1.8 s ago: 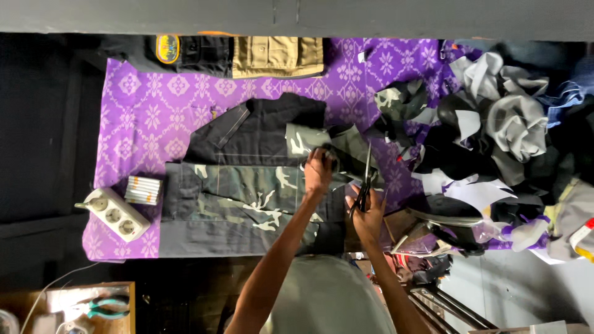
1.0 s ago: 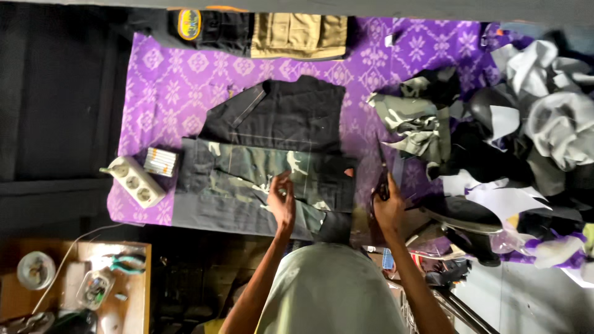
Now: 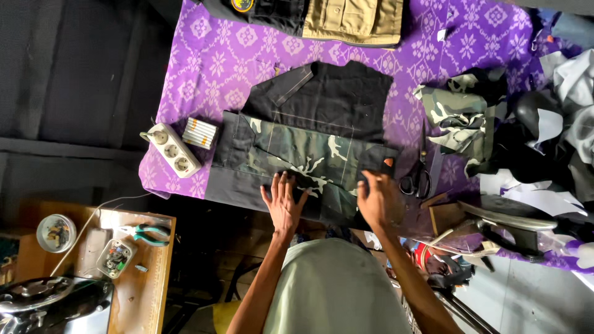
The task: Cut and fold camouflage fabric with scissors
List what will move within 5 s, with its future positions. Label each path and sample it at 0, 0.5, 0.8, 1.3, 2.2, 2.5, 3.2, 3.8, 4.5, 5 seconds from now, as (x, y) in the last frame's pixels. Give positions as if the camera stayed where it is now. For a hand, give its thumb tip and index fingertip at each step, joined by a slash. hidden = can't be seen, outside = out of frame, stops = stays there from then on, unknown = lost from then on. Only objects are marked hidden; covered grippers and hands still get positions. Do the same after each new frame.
narrow camouflage fabric strip: (303, 175) (291, 175) (296, 184) (281, 183) (262, 172) (263, 178) (273, 181) (277, 188) (364, 160) (366, 158)
left hand: (309, 193)/(293, 178) (289, 184)/(290, 181) (271, 181)/(270, 173) (261, 177)/(248, 169) (238, 168)/(236, 179) (247, 181)/(245, 179) (271, 199)/(272, 190) (271, 183)/(267, 181) (366, 167)/(362, 168) (370, 164)/(366, 166)
right hand: (362, 185)/(364, 174) (307, 189)/(308, 177) (314, 182)/(312, 180) (295, 189)/(297, 182) (278, 186)/(281, 181) (276, 187)/(281, 180) (283, 183)/(282, 180) (282, 189)/(283, 184) (376, 150)/(381, 146) (377, 147)/(383, 143)

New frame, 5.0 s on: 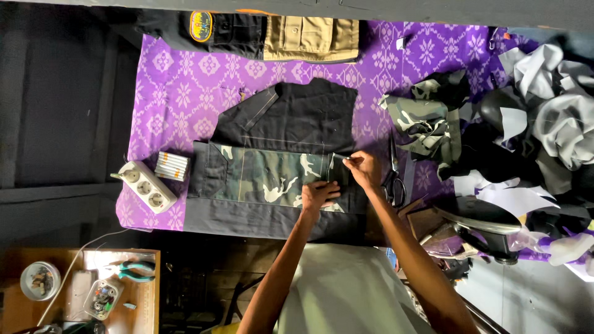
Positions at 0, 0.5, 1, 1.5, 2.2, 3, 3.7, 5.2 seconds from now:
narrow camouflage fabric strip: (335, 173) (334, 173) (333, 172) (332, 173) (332, 173) (328, 182) (271, 197) (262, 194)
left hand: (336, 182)/(334, 183) (331, 182)/(331, 183) (327, 182)/(330, 183) (325, 182)/(330, 183) (326, 183)/(329, 183) (320, 189)/(324, 188) (257, 213)/(260, 211) (217, 187)/(214, 188)
right hand: (344, 162)/(350, 157) (340, 158)/(345, 158) (338, 158)/(344, 157) (338, 158)/(343, 157) (338, 159)/(343, 158) (340, 181)/(344, 177) (285, 201)/(288, 196) (312, 201)/(312, 197)

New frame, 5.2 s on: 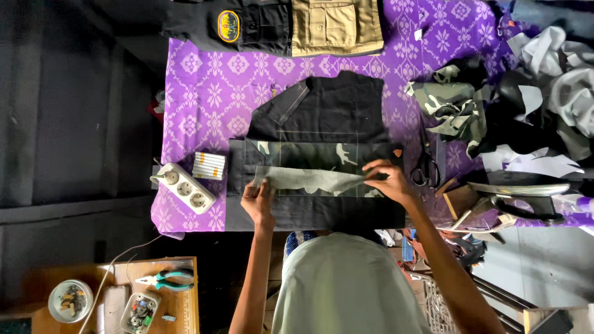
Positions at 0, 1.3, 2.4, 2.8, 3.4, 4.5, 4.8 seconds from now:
narrow camouflage fabric strip: (314, 181) (324, 180) (324, 183) (324, 184) (324, 184) (330, 187) (333, 187)
left hand: (266, 179)/(262, 180) (274, 181)/(271, 166) (271, 180)/(273, 182) (272, 184)/(275, 183) (267, 194)/(275, 182) (303, 193)/(285, 181) (319, 184)/(285, 179)
right hand: (365, 183)/(365, 179) (374, 179)/(374, 169) (382, 184)/(377, 185) (380, 186)/(377, 187) (380, 187)/(377, 189) (381, 191)/(380, 188) (377, 187)/(378, 180)

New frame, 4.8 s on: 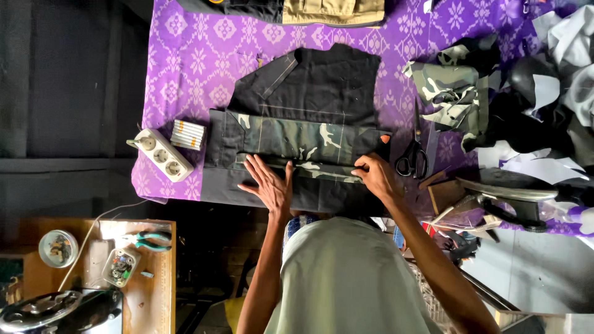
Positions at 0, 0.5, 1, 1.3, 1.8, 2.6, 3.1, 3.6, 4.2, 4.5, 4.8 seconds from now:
left hand: (291, 164)/(256, 156) (292, 165)/(256, 156) (292, 165)/(257, 156) (292, 164)/(257, 156) (325, 175)/(333, 166) (333, 168)/(335, 168) (328, 170)/(333, 167) (326, 170)/(332, 168) (326, 172)/(333, 168) (333, 170)/(330, 168) (339, 167)/(333, 163)
right hand: (353, 173)/(355, 166) (356, 171)/(354, 167) (356, 171)/(354, 167) (356, 173)/(346, 165) (350, 176)/(343, 169) (352, 173)/(347, 171) (356, 179)/(350, 172) (358, 175)/(358, 173) (357, 178)/(355, 175) (355, 173)/(357, 163) (356, 166)/(358, 160)

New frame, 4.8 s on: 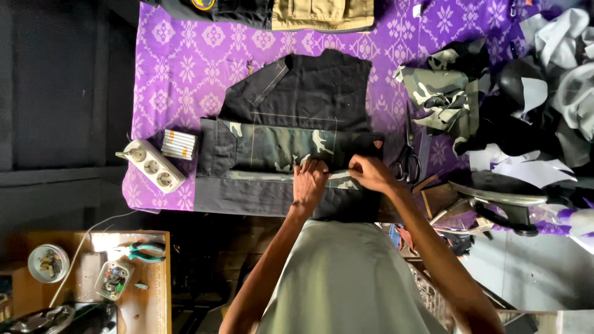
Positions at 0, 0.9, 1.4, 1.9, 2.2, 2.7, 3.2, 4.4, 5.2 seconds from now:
narrow camouflage fabric strip: (291, 175) (337, 176) (337, 176) (337, 176) (334, 170) (310, 165) (299, 170) stops
left hand: (332, 175)/(326, 171) (343, 157)/(335, 155) (344, 157)/(336, 157) (348, 165)/(339, 160) (322, 193)/(315, 184) (268, 179)/(266, 169) (249, 175)/(252, 172) (252, 184)/(252, 181) (255, 178)/(251, 177)
right hand: (349, 173)/(350, 167) (343, 138)/(345, 129) (342, 138)/(344, 128) (345, 132)/(351, 124) (371, 125)/(377, 120) (355, 158)/(356, 143) (351, 157)/(348, 159) (340, 166)/(342, 160) (341, 162)/(342, 161)

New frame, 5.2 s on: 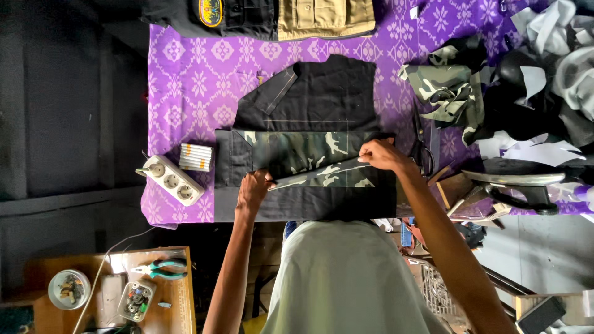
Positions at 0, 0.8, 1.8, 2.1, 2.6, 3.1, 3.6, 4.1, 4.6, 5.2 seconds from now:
narrow camouflage fabric strip: (316, 173) (316, 168) (310, 168) (307, 167) (307, 167) (303, 166) (301, 169) (302, 175) (280, 169) (303, 166)
left hand: (274, 183)/(271, 183) (281, 191)/(273, 174) (274, 172)/(267, 153) (294, 180)/(289, 163) (294, 171)/(291, 160) (321, 188)/(307, 163) (322, 189)/(307, 165) (327, 201)/(320, 189) (284, 186)/(272, 172) (288, 164)/(277, 157)
right hand: (358, 160)/(359, 159) (358, 166)/(359, 145) (355, 183)/(359, 157) (354, 180)/(352, 177) (351, 185)/(351, 174) (349, 185)/(346, 174) (352, 176)/(351, 163) (316, 169)/(311, 169) (289, 163)/(291, 158) (332, 178)/(334, 162)

